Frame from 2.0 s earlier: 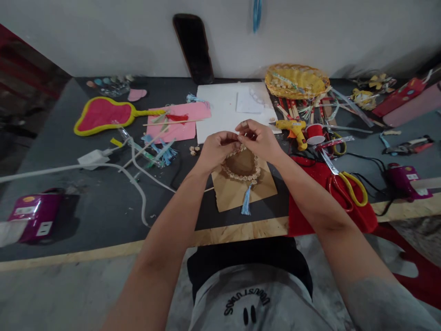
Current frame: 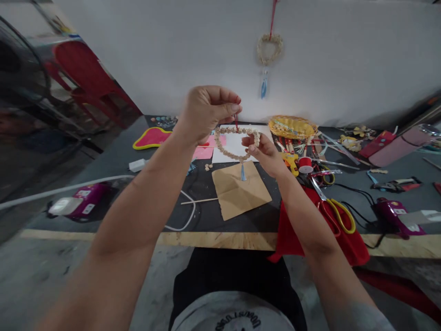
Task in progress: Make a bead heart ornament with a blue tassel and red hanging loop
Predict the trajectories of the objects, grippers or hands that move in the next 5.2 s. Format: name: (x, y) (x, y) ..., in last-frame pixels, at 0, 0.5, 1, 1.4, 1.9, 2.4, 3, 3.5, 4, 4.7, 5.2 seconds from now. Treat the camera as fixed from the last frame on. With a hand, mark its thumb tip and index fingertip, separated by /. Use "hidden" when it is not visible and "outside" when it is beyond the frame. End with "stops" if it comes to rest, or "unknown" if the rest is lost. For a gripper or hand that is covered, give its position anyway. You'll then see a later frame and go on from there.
bead heart with blue tassel: (237, 144) (235, 136) (233, 163) (234, 191) (238, 186) (239, 185) stops
red cord loop: (236, 119) (234, 108) (230, 135) (238, 166) (239, 165) (237, 165) (241, 158) (241, 163) (243, 167) (241, 158) (241, 169)
left hand: (239, 110)/(237, 103) (241, 92)/(233, 86) (235, 121)/(229, 116) (243, 157)/(239, 153) (242, 160)/(239, 157) (240, 159)/(238, 157) (241, 155)/(241, 154) (242, 155)/(241, 154) (242, 167)/(241, 168) (241, 163)/(239, 163) (241, 169)/(241, 172)
right hand: (249, 147)/(248, 137) (241, 160)/(242, 144) (239, 197)/(240, 184) (242, 230)/(243, 220) (241, 228)/(244, 221) (256, 207)/(253, 207) (244, 162)/(240, 159) (243, 172)/(241, 165) (247, 172)/(246, 172) (248, 155)/(245, 156) (239, 168)/(241, 169)

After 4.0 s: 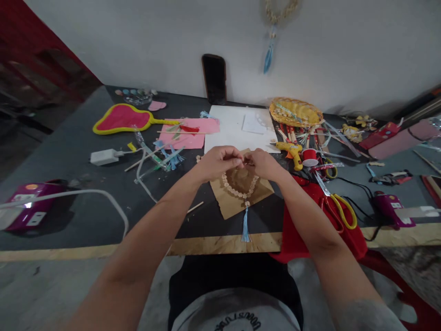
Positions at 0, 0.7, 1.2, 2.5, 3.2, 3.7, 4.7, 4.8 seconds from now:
left hand: (245, 162)/(243, 162) (247, 159)/(242, 158) (246, 166)/(244, 168) (244, 163)/(238, 165) (242, 161)/(237, 159) (244, 166)/(236, 157) (245, 169)/(243, 175) (245, 168)/(242, 173)
right hand: (246, 166)/(245, 165) (253, 149)/(247, 149) (243, 165)/(244, 165) (249, 155)/(248, 167) (238, 164)/(243, 175) (248, 152)/(247, 174) (246, 168)/(246, 171) (245, 168)/(246, 168)

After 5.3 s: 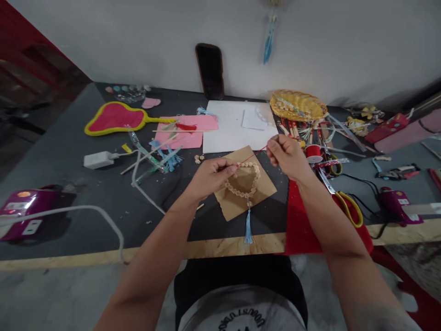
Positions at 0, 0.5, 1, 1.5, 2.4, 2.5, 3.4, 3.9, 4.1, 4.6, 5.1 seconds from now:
red cord loop: (254, 154) (252, 145) (273, 141) (233, 143) (258, 162) (259, 158) (267, 156) (241, 148) (240, 148) (248, 141) (256, 140)
left hand: (241, 169)/(238, 173) (228, 150)/(224, 165) (220, 148)/(215, 147) (242, 151)/(242, 153) (253, 169)/(257, 172) (250, 168)/(256, 170) (253, 175)/(249, 181) (242, 148)/(239, 158) (237, 154)/(236, 150) (235, 167)/(234, 163) (252, 158)/(251, 163)
right hand: (267, 139)/(270, 151) (285, 128)/(284, 140) (276, 134)/(276, 142) (247, 186)/(249, 183) (264, 159)/(259, 156) (270, 149)/(263, 148) (277, 130)/(283, 139) (242, 152)/(238, 150) (247, 145)/(248, 148) (253, 139)/(255, 142) (268, 124)/(265, 129)

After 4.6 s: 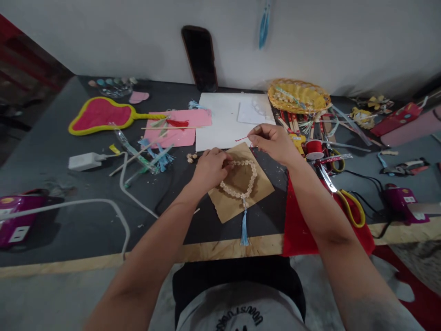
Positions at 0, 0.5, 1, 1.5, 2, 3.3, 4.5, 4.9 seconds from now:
red cord loop: (243, 139) (250, 139) (240, 152) (241, 153) (236, 164) (242, 157) (240, 139) (241, 139)
left hand: (231, 165)/(230, 161) (247, 158)/(246, 163) (240, 160)/(240, 163) (241, 163)/(235, 152) (240, 162)/(225, 146) (240, 167)/(237, 169) (240, 165)/(232, 166) (237, 161)/(232, 164)
right hand: (248, 137)/(250, 139) (261, 121)/(260, 126) (246, 159)/(253, 167) (246, 155)/(237, 131) (238, 161)/(234, 164) (243, 158)/(243, 161) (230, 159)/(236, 160) (231, 160)/(230, 159)

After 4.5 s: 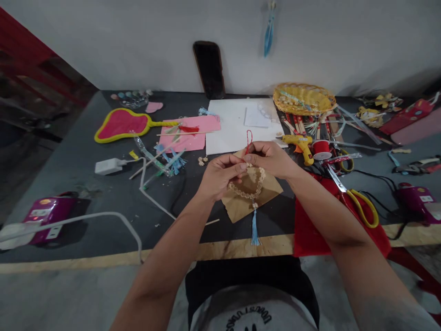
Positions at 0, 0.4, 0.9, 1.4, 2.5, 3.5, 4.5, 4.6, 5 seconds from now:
red cord loop: (249, 141) (251, 140) (250, 142) (253, 142) (250, 143) (248, 153) (234, 139) (234, 139) (250, 137)
left hand: (251, 165)/(242, 167) (247, 161)/(242, 165) (245, 160)/(241, 163) (246, 162)/(241, 165) (247, 159)/(245, 164) (243, 157)/(246, 155) (237, 155)/(234, 157) (238, 155)/(236, 158) (246, 161)/(244, 162)
right hand: (241, 159)/(246, 161) (242, 160)/(241, 160) (241, 162)/(240, 162) (243, 156)/(244, 156) (245, 146)/(244, 149) (252, 144)/(255, 148) (256, 135)/(257, 136) (249, 146)/(249, 152) (244, 150)/(249, 154)

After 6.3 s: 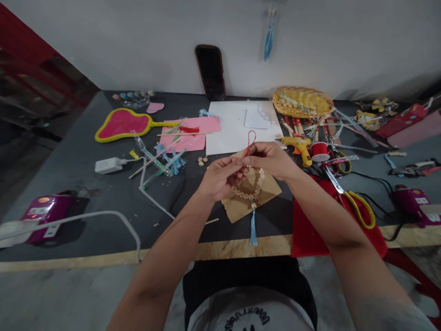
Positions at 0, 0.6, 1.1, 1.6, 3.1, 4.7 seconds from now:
bead heart with blue tassel: (247, 182) (246, 182) (246, 181) (250, 186) (246, 179) (237, 196)
red cord loop: (251, 141) (254, 140) (256, 135) (261, 143) (272, 162) (265, 126)
left hand: (246, 162)/(243, 166) (248, 163)/(247, 168) (241, 156)/(237, 152) (256, 164)/(251, 169) (240, 167)/(244, 164) unknown
right hand: (242, 161)/(245, 162) (243, 160)/(248, 161) (246, 151)/(251, 154) (252, 162)/(254, 164) (271, 162)/(271, 164) (254, 172)/(234, 162)

